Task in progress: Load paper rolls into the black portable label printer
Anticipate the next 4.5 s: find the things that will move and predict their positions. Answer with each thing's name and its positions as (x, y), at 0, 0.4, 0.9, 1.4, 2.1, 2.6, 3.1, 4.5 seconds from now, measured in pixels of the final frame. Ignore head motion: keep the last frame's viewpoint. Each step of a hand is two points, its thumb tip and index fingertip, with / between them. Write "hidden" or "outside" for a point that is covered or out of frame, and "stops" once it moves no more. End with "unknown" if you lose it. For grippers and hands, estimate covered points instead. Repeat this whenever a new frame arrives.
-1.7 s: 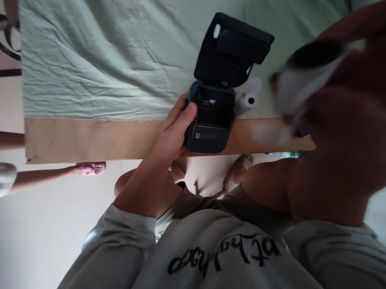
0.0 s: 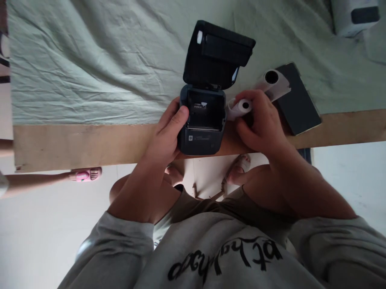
thin white paper roll with small core: (240, 108) (237, 110) (239, 108) (215, 106) (204, 118) (206, 136) (203, 141) (201, 133)
left hand: (184, 101)/(196, 100) (184, 101)/(197, 102) (184, 101)/(197, 103) (194, 110)/(196, 97) (200, 134)/(182, 87) (201, 135)/(184, 87) (198, 119)/(197, 106) (168, 92)/(196, 98)
right hand: (237, 122)/(234, 101) (237, 123)/(231, 102) (232, 120)/(230, 99) (225, 119)/(215, 99) (207, 140)/(211, 132) (252, 100)/(251, 69) (212, 129)/(214, 91) (214, 129)/(223, 83)

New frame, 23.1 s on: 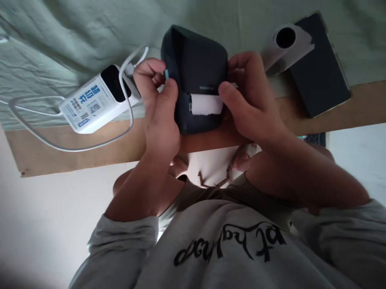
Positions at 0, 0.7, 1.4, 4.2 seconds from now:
black portable label printer: (196, 80) (202, 86) (203, 87) (198, 106)
thin white paper roll with small core: (206, 104) (204, 118) outside outside
left hand: (166, 79)/(165, 71) (166, 84)/(178, 92) (172, 76)/(189, 79) (182, 80)/(193, 84)
right hand: (220, 85)/(224, 74) (223, 100)/(226, 37) (270, 32)/outside unknown

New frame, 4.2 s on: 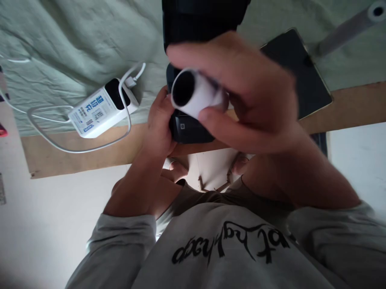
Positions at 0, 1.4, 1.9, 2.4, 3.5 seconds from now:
black portable label printer: (192, 112) (195, 101) (192, 101) (195, 101) (195, 99)
white paper roll with wide black core: hidden (200, 107) (199, 127) (200, 125) (198, 99)
left hand: (172, 91)/(183, 94) (190, 127)/(170, 72) (185, 122)/(175, 81) (171, 100)/(183, 78) (176, 94)/(184, 91)

